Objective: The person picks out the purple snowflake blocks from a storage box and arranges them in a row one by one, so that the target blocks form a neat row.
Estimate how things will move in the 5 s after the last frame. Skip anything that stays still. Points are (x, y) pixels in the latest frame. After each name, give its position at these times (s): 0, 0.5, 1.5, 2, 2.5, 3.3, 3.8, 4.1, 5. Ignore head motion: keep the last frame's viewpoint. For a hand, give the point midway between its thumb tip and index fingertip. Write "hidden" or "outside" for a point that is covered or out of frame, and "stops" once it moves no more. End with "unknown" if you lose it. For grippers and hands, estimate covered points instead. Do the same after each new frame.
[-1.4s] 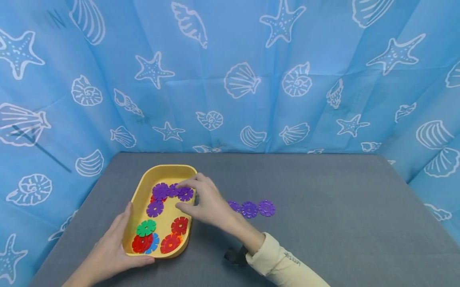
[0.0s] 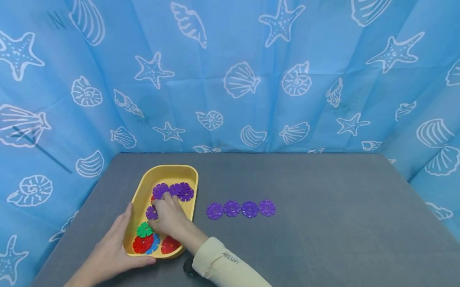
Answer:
purple snowflake block: (152, 213) (152, 217) (152, 219) (153, 220) (154, 220) (149, 209) (161, 207) (181, 205) (242, 205)
right hand: (154, 215) (155, 217) (152, 222) (153, 227) (155, 226) (148, 211) (160, 209) (180, 205) (243, 205)

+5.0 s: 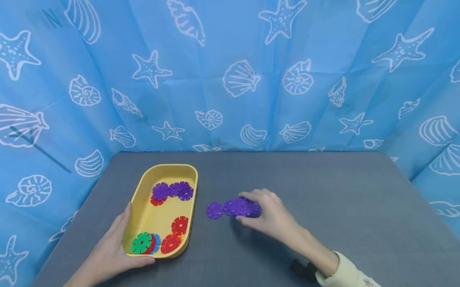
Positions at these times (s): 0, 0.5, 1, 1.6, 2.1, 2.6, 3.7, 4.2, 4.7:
purple snowflake block: (240, 207) (271, 204) (284, 204) (286, 206) (286, 207) hidden (286, 208) stops
right hand: (242, 208) (271, 204) (283, 205) (286, 209) (284, 208) (262, 194) (157, 192) (158, 199) (161, 200)

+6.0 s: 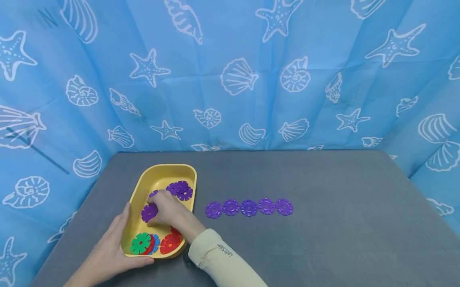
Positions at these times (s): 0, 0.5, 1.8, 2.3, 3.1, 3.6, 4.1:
purple snowflake block: (150, 212) (148, 218) (160, 201) (183, 200) (249, 205) (293, 206) (304, 205)
right hand: (151, 214) (148, 223) (164, 205) (184, 201) (250, 206) (295, 206) (306, 206)

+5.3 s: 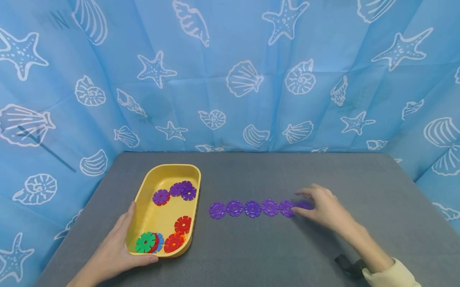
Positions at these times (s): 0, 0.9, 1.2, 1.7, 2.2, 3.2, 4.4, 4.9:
purple snowflake block: (161, 197) (161, 197) (161, 197) (161, 197) (156, 200) (158, 201) (157, 204) (152, 206)
right hand: (297, 204) (218, 185) (186, 189) (146, 196) (147, 205) (163, 206) (160, 210) (153, 207)

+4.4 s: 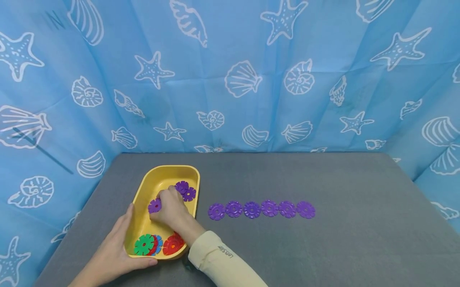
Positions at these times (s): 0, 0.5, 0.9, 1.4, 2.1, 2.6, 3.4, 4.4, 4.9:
purple snowflake block: (155, 206) (150, 207) (152, 209) (170, 205) (207, 200) (249, 200) (312, 205) (324, 210) (324, 210)
right hand: (159, 211) (152, 209) (152, 209) (171, 206) (206, 201) (251, 201) (313, 207) (324, 211) (309, 200)

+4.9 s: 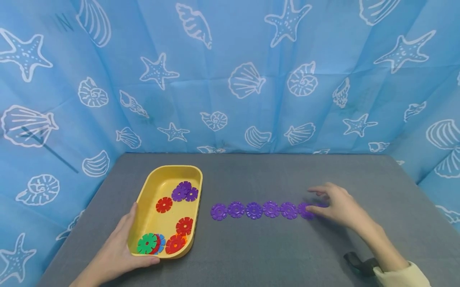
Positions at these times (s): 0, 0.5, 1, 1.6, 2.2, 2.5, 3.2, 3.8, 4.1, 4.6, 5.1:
purple snowflake block: (179, 194) (179, 194) (179, 194) (179, 194) hidden hidden (172, 199) (170, 199) (168, 199) (159, 198) (186, 193)
right hand: (311, 201) (272, 185) (213, 188) (162, 198) (166, 200) (171, 202) (173, 201) (173, 207) (169, 205) (159, 199) (186, 194)

